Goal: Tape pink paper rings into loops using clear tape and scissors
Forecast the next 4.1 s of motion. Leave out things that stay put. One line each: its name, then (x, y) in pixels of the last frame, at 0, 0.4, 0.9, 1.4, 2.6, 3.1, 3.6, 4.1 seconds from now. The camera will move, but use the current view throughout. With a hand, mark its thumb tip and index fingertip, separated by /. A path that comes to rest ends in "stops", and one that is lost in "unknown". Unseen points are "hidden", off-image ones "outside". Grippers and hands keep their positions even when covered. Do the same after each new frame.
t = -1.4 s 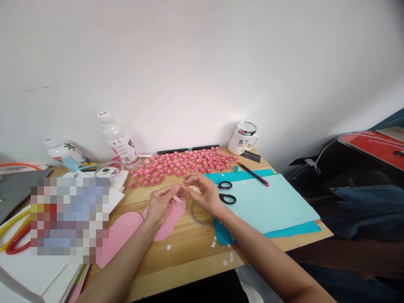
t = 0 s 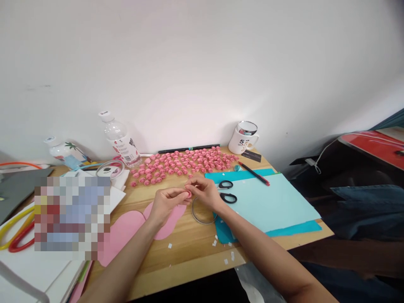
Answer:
left hand: (189, 194)/(189, 192) (190, 195)/(189, 186) (183, 189)/(185, 189) (184, 189)/(183, 184) (180, 188)/(182, 187) (179, 187)/(181, 187) (182, 188)/(183, 187) (184, 188)/(183, 185)
right hand: (186, 187)/(187, 189) (187, 192)/(188, 186) (188, 187)/(187, 187) (187, 189)/(182, 188) (181, 196)/(177, 199) (184, 194)/(179, 197) (186, 185)/(187, 187) (185, 187)/(182, 186)

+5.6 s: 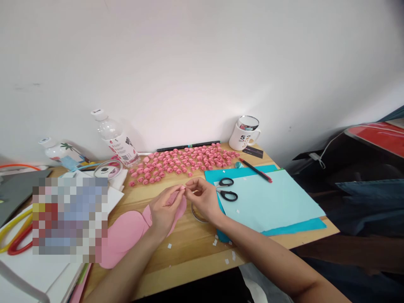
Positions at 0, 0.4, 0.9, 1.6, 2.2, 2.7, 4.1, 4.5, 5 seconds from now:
small pink paper flower: (183, 189) (183, 189) (182, 189) (181, 190) (180, 190) (183, 186) (175, 184) (169, 184) (171, 184)
thin roll of tape: (203, 210) (203, 210) (203, 210) (203, 210) (203, 210) (203, 210) (204, 208) (188, 195) (178, 194)
left hand: (184, 193)/(184, 188) (185, 193)/(183, 187) (182, 192)/(176, 179) (181, 192)/(182, 186) (183, 191)/(182, 189) (185, 192)/(181, 184) (176, 186)/(174, 180) (170, 184)/(169, 179) (171, 189)/(172, 183)
right hand: (185, 190)/(187, 188) (185, 189)/(189, 187) (185, 191)/(186, 190) (185, 193)/(183, 192) (184, 192)/(182, 191) (187, 188)/(187, 186) (203, 194)/(200, 192) (194, 186)/(196, 185) (179, 197)/(182, 182)

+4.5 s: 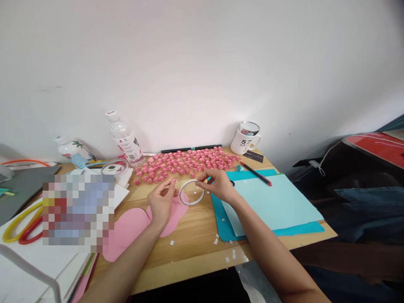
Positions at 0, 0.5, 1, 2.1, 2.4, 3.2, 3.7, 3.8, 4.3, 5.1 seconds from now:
small pink paper flower: (174, 182) (175, 182) (172, 182) (172, 181) (171, 181) (175, 182) (189, 192) (189, 191) (186, 187) (186, 186)
thin roll of tape: (192, 192) (183, 191) (179, 191) (178, 193) (178, 193) (182, 197) (186, 206) stops
black-handled scissors: (224, 189) (224, 189) (224, 189) (211, 196) (197, 199) (214, 183) (223, 193) (221, 192) (225, 190) (225, 190)
left hand: (174, 181)/(174, 178) (176, 186)/(177, 181) (173, 185)/(174, 179) (172, 185)/(173, 179) (171, 185)/(172, 179) (175, 189)/(177, 182) (190, 195)/(193, 190) (191, 194)/(193, 190) (187, 188)/(187, 184) (185, 187)/(184, 182)
right hand: (198, 184)/(199, 184) (183, 194)/(186, 181) (184, 200)/(176, 190) (217, 208)/(206, 185) (197, 207)/(192, 192) (216, 191)/(208, 187) (228, 189)/(221, 191) (220, 188)/(218, 188) (214, 187)/(214, 190) (190, 187)/(191, 192)

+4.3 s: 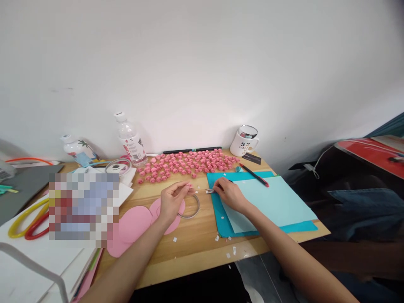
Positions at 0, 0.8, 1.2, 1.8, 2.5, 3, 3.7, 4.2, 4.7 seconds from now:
right hand: (215, 187)/(215, 190) (193, 185)/(194, 190) (192, 184)/(192, 187) (192, 184)/(191, 188) (192, 185)/(195, 189) (192, 184)/(199, 183) (190, 185)/(191, 189) stops

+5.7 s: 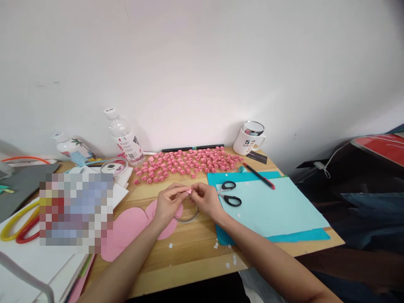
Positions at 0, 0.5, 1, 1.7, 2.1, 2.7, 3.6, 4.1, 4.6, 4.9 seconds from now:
left hand: (190, 193)/(191, 190) (189, 192)/(191, 189) (186, 191)/(186, 185) stops

